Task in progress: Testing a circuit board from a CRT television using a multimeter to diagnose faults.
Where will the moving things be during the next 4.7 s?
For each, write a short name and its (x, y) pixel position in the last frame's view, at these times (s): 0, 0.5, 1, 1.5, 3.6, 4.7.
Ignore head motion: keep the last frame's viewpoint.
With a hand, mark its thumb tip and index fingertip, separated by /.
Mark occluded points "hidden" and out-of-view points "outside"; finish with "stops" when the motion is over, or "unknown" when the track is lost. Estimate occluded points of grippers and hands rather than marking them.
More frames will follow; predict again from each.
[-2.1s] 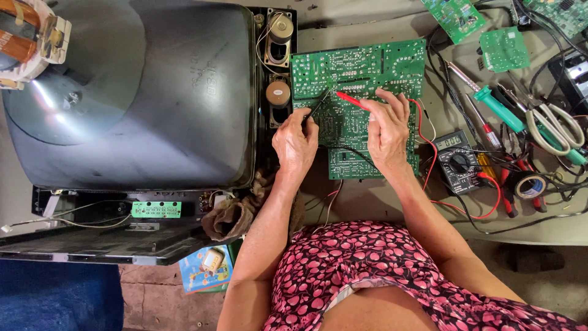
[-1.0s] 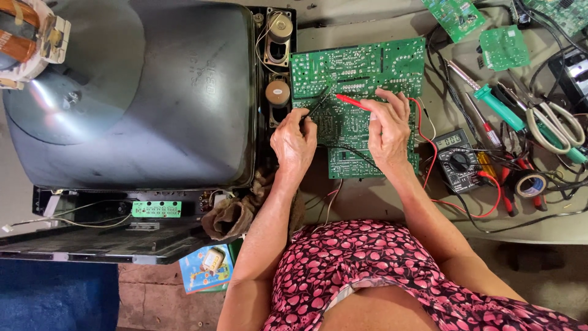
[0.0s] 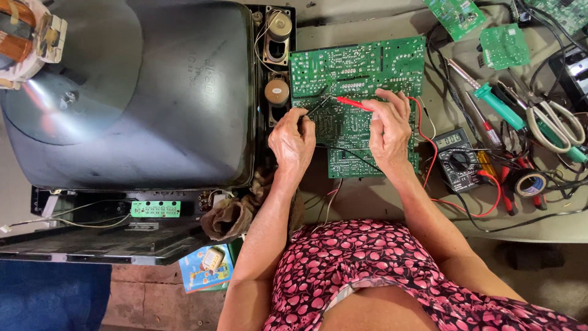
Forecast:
red multimeter probe: (356, 104) (357, 105) (356, 106) (357, 107) (365, 104) (371, 104)
right hand: (378, 112)/(362, 104) (382, 113)/(364, 104) (381, 114)/(363, 105) (383, 115)/(364, 105) (389, 112)/(371, 105) (397, 111)/(380, 104)

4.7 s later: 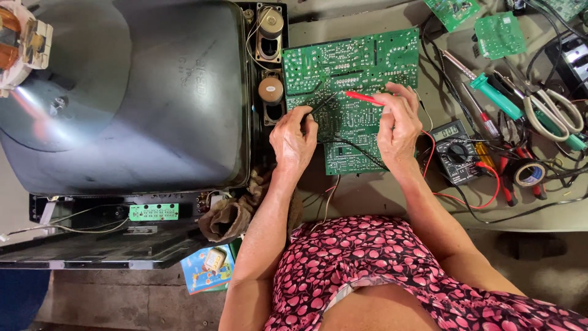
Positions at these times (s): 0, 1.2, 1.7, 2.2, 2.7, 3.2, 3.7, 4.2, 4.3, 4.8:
red multimeter probe: (365, 98) (369, 98) (369, 98) (372, 99) (373, 98) (377, 98) (379, 101) (375, 100) (375, 101) (380, 101)
black multimeter probe: (316, 108) (322, 107) (321, 106) (324, 106) (325, 106) (326, 106) stops
left hand: (308, 117)/(312, 113) (313, 116)/(317, 110) (314, 115)/(317, 108) (316, 116)/(319, 111) (317, 117)/(320, 110) (319, 116)/(322, 109) (318, 117)/(321, 112) stops
right hand: (391, 105)/(374, 98) (394, 108)/(376, 99) (394, 107)/(376, 99) (397, 106)/(380, 99) (400, 106)/(382, 99) (404, 106)/(388, 99) (408, 106)/(391, 100) stops

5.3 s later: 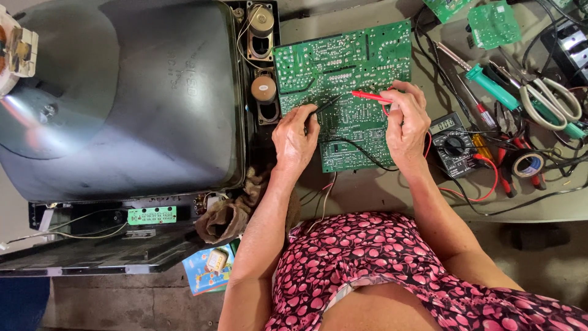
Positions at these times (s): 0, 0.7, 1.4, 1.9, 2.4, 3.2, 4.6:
red multimeter probe: (371, 97) (374, 97) (374, 97) (365, 97) (363, 97) (359, 98) (351, 97)
black multimeter probe: (321, 107) (323, 107) (319, 106) (316, 109) (315, 109) (313, 109) (304, 107)
left hand: (312, 117)/(316, 110) (314, 116)/(319, 108) (312, 115)/(315, 109) (308, 116)/(311, 113) (306, 116)/(310, 113) (304, 117)/(308, 113) (295, 117)/(298, 113)
right hand: (399, 103)/(382, 96) (402, 102)/(385, 95) (402, 103)/(384, 97) (394, 103)/(375, 98) (392, 105)/(374, 98) (386, 104)/(367, 97) (379, 102)/(358, 97)

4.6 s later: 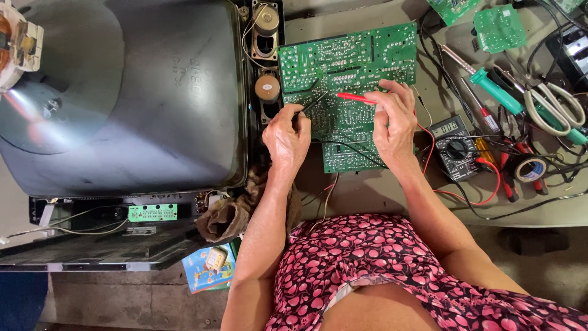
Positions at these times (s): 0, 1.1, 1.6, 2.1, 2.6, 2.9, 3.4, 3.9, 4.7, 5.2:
red multimeter probe: (356, 97) (350, 95) (349, 95) (349, 95) (348, 96) (348, 96) (347, 97) stops
right hand: (384, 103)/(364, 98) (378, 102)/(358, 94) (376, 102)/(356, 94) (378, 102)/(358, 94) (377, 102)/(357, 95) (377, 102)/(357, 95) (374, 103)/(356, 95) (375, 103)/(355, 94) stops

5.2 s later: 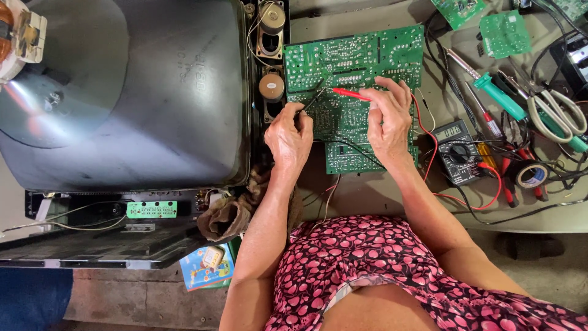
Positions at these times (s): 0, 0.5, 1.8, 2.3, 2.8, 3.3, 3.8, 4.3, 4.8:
red multimeter probe: (352, 94) (353, 94) (384, 97) (385, 106) (365, 108) (361, 109) (353, 126) (341, 148) (339, 146)
black multimeter probe: (309, 105) (310, 105) (318, 113) (307, 120) (310, 121) (314, 120) (309, 137) (299, 162) (299, 160)
left hand: (301, 115)/(304, 112) (301, 115)/(303, 111) (315, 120)/(318, 114) (301, 131)/(306, 124) (303, 131)/(306, 123) (306, 130)/(310, 123) (303, 148)/(306, 138) (294, 175)/(296, 166) (295, 168)/(296, 159)
right hand: (379, 103)/(360, 93) (378, 102)/(360, 93) (413, 108)/(396, 98) (414, 117)/(397, 108) (391, 118)/(373, 109) (387, 119)/(369, 109) (376, 133)/(361, 125) (361, 151)/(346, 146) (362, 150)/(347, 144)

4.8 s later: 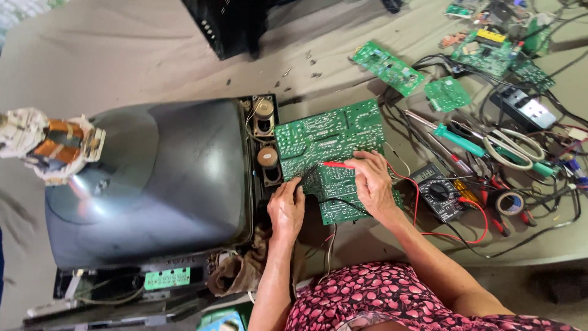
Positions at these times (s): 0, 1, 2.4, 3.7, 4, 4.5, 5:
red multimeter probe: (339, 165) (335, 131) (329, 122) stops
black multimeter probe: (303, 179) (296, 140) (296, 135) (301, 131) (301, 131) stops
left hand: (300, 187)/(301, 179) (293, 153)/(293, 145) stops
right hand: (360, 168)/(346, 164) (357, 137)/(342, 129) (351, 131)/(334, 121) stops

